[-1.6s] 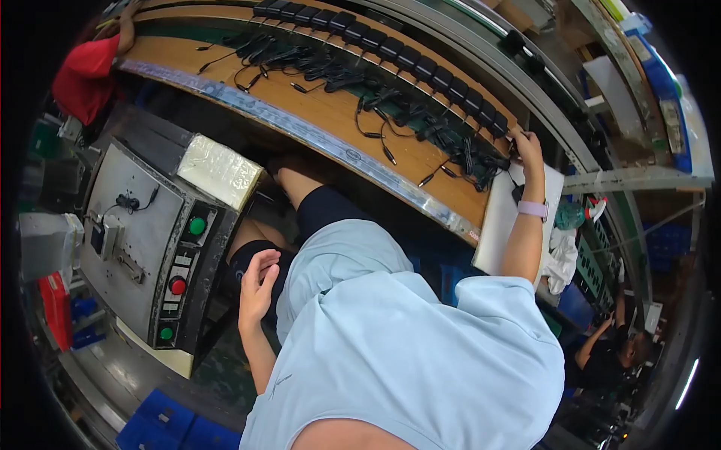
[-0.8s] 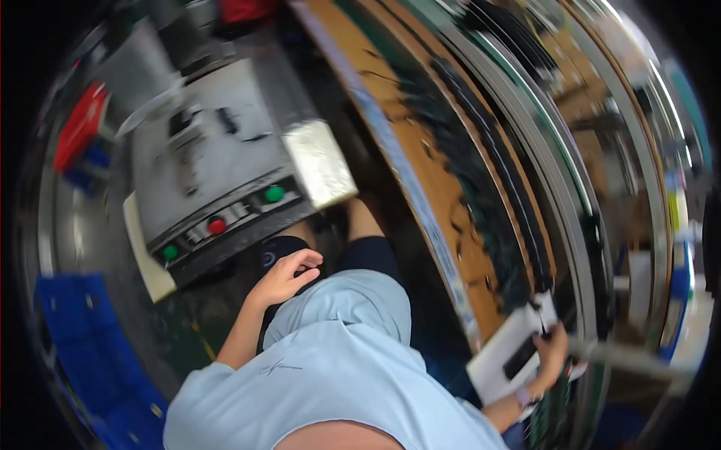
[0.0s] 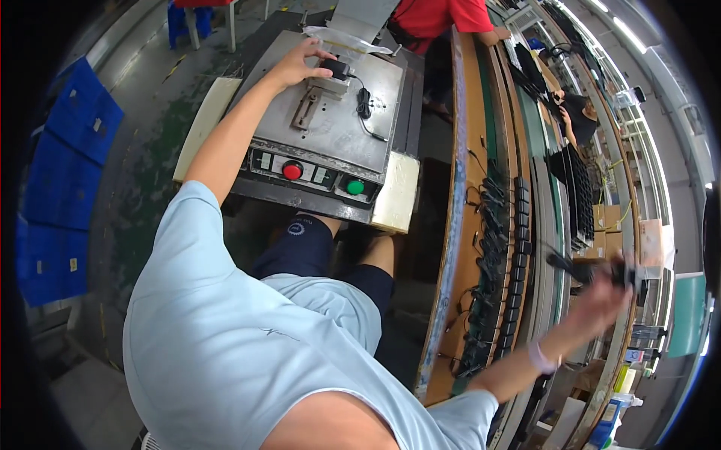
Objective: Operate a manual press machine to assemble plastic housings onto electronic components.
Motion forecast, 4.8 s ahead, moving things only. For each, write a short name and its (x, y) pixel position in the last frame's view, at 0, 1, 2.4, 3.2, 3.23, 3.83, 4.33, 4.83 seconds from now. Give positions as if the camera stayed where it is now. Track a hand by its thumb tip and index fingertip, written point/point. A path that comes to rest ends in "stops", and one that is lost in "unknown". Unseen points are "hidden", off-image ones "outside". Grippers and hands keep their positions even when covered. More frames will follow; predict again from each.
black power adapter with cable: (335, 70) (229, 218) hidden hidden hidden hidden hidden hidden
black power adapter with cable: (621, 273) (328, 69) hidden (335, 67) (333, 64) (224, 185) (232, 171) (235, 157)
black power adapter with cable: hidden hidden hidden (525, 138) (500, 127) (329, 64) (326, 67) (329, 74)
left hand: (323, 72)/(323, 49) (237, 217)/(234, 205) (316, 251)/(326, 246) (328, 74)/(329, 47) (325, 73)/(327, 45) (229, 175)/(228, 158) (246, 172)/(239, 158) (245, 163)/(240, 148)
right hand: (622, 289)/(629, 260) (331, 80)/(332, 59) (537, 258)/(541, 267) (513, 147)/(524, 123) (493, 141)/(504, 118) (340, 78)/(334, 55) (346, 77)/(332, 55) (366, 191)/(353, 139)

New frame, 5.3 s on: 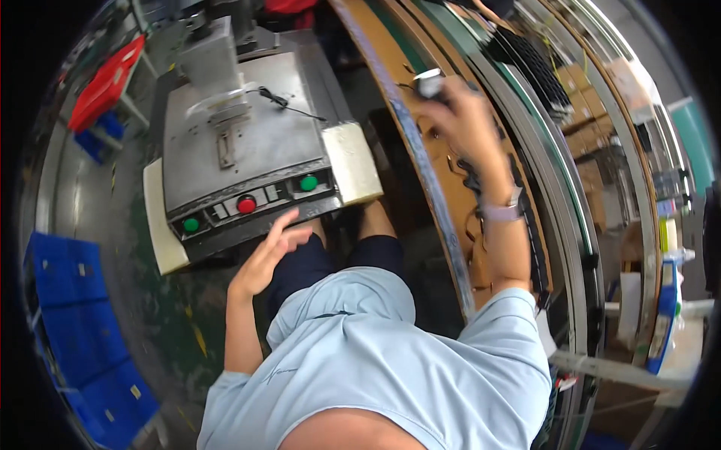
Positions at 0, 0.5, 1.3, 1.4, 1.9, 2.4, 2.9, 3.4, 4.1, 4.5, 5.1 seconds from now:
black power adapter with cable: (229, 109) (223, 106) (214, 101) (202, 135) (204, 251) (253, 176) hidden hidden hidden hidden hidden
black power adapter with cable: hidden (514, 161) (377, 60) (340, 63) (241, 85) (225, 100) (225, 100) (225, 100) (210, 231) (197, 224) (240, 187)
black power adapter with cable: hidden hidden hidden hidden hidden hidden (528, 191) (539, 150) (242, 84) (237, 86) (231, 89)
left hand: (283, 236)/(297, 211) (297, 241)/(308, 233) (218, 111)/(208, 81) (206, 142)/(195, 106) (217, 245)/(207, 234) (261, 181)/(253, 152) (289, 260)/(299, 251) (215, 114)/(204, 106) (211, 226)/(205, 206) (214, 215)/(200, 209) (258, 181)/(239, 169)
right hand: (433, 118)/(437, 103) (505, 157)/(521, 162) (376, 74)/(373, 52) (335, 72)/(334, 57) (260, 113)/(239, 83) (279, 212)/(264, 174) (560, 167)/(570, 172) (522, 155)/(537, 136) (252, 86)/(248, 68) (246, 97)/(229, 79) (279, 219)/(253, 158)

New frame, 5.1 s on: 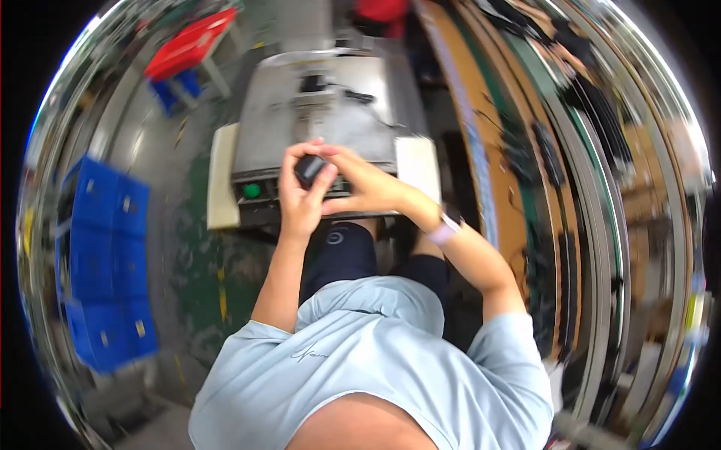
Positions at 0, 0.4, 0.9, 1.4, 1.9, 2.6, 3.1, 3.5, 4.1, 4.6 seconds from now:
black power adapter with cable: (310, 170) (246, 200) (255, 193) (582, 149) hidden hidden hidden hidden hidden hidden
black power adapter with cable: (312, 83) (312, 83) (312, 83) (312, 83) (312, 83) (312, 92) (237, 179) (256, 202) (551, 127) hidden
black power adapter with cable: hidden (570, 358) (570, 358) (570, 358) (568, 356) (580, 147) (316, 87) (314, 89) hidden hidden
left hand: (325, 172)/(310, 156) (246, 190)/(236, 189) (253, 176)/(245, 170) (329, 201)/(355, 185) (357, 239)/(367, 237) (316, 98)/(306, 76) (226, 186)/(236, 151) (270, 201)/(258, 192) (316, 199)/(334, 182) (320, 197)/(328, 185)
right hand: (336, 211)/(325, 150) (384, 192)/(375, 144) (348, 177)/(349, 149) (579, 173)/(585, 163) (557, 360)/(569, 353) (591, 183)/(602, 149) (330, 94)/(325, 73) (373, 176)/(349, 130) (548, 152)/(551, 142) (551, 236)/(569, 243)

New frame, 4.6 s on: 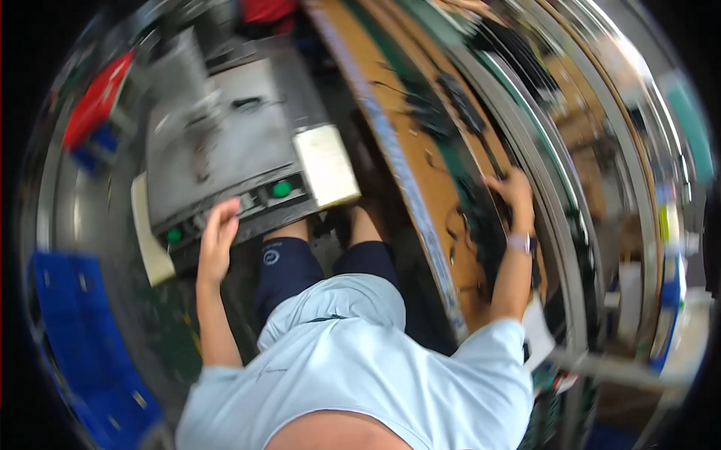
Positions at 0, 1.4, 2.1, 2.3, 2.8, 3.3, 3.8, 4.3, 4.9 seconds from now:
black power adapter with cable: hidden (177, 245) (562, 153) hidden hidden hidden hidden hidden hidden
black power adapter with cable: (502, 180) (202, 110) (202, 110) (202, 110) (202, 110) (166, 180) (185, 249) (279, 147) hidden
black power adapter with cable: (509, 200) (509, 200) (509, 200) (509, 200) (556, 133) (254, 79) (203, 112) stops
left hand: (232, 220)/(237, 205) (196, 240)/(184, 233) (254, 252)/(267, 242) (266, 254)/(281, 250) (190, 130)/(176, 122) (152, 193)/(159, 154) (196, 242)/(183, 236) (243, 198)/(243, 166) (280, 247)/(285, 231)
right hand: (485, 183)/(507, 185) (289, 193)/(252, 149) (552, 151)/(560, 147) (526, 180)/(540, 177) (541, 138)/(561, 119) (259, 92)/(257, 69) (268, 169)/(234, 130) (297, 167)/(298, 160) (483, 129)/(500, 130)

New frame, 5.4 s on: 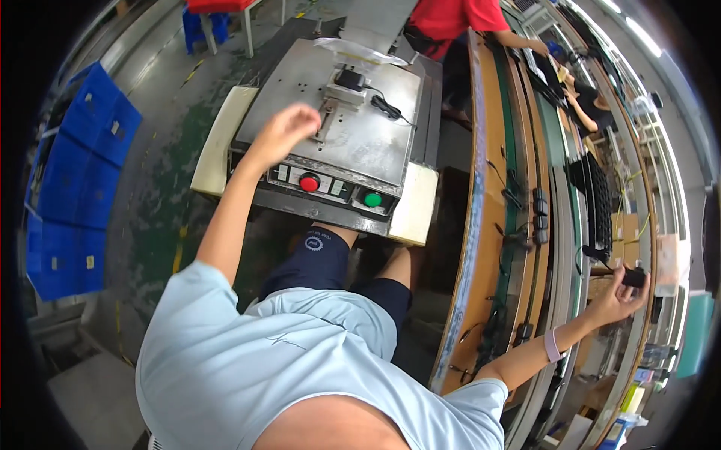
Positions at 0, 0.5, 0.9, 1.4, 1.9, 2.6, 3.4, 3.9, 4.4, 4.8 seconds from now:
black power adapter with cable: (350, 79) (340, 81) (247, 189) (308, 170) (588, 280) hidden hidden hidden hidden hidden
black power adapter with cable: (634, 277) (469, 114) (353, 80) (351, 81) (351, 81) (351, 81) (248, 182) (255, 172) (569, 214) hidden
black power adapter with cable: (541, 236) (541, 236) (541, 236) (541, 236) (541, 236) (599, 248) (354, 78) stops
left hand: (315, 130)/(320, 122) (324, 90)/(337, 58) (246, 185)/(246, 161) (314, 177)/(313, 149) (343, 227)/(354, 215) (321, 143)/(325, 135) (241, 173)/(248, 151) (278, 174)/(274, 158) (338, 231)/(349, 224) (356, 232)/(362, 234)
right hand: (621, 267)/(640, 271) (462, 127)/(470, 109) (355, 99)/(353, 68) (344, 204)/(345, 163) (577, 272)/(583, 275) (586, 246)/(609, 235) (356, 90)/(358, 66) (364, 205)/(363, 153) (561, 226)/(572, 219) (540, 220)/(556, 229)

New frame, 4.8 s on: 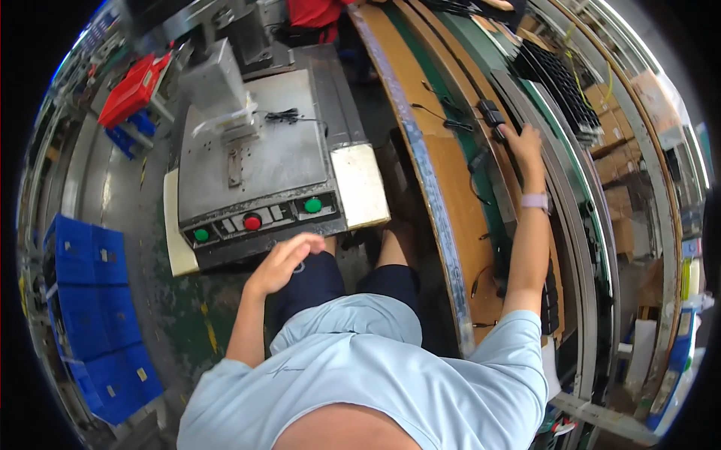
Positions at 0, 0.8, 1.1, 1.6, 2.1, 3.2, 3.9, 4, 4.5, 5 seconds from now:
black power adapter with cable: (237, 118) (237, 118) (237, 118) (237, 111) (214, 245) (249, 207) hidden hidden hidden hidden
black power adapter with cable: (500, 132) (412, 51) (328, 80) (317, 81) (243, 115) stops
black power adapter with cable: (492, 118) (492, 118) (492, 118) (492, 118) (492, 118) (492, 118) (492, 118) (496, 117) (520, 57) (223, 214)
left hand: (307, 244)/(321, 242) (238, 111)/(224, 90) (233, 107)/(232, 97) (232, 126)/(221, 99) (225, 239)/(214, 227) (238, 196)/(244, 179) (287, 242)/(295, 238) (287, 225)/(294, 220) (244, 148)/(241, 137) (288, 200)/(277, 164)
right hand: (506, 133)/(529, 132) (399, 68)/(399, 44) (322, 91)/(323, 72) (308, 93)/(311, 77) (267, 137)/(243, 111) (252, 233)/(248, 219) (516, 129)/(531, 138) (489, 113)/(510, 123) (532, 80)/(545, 40) (309, 185)/(307, 173)

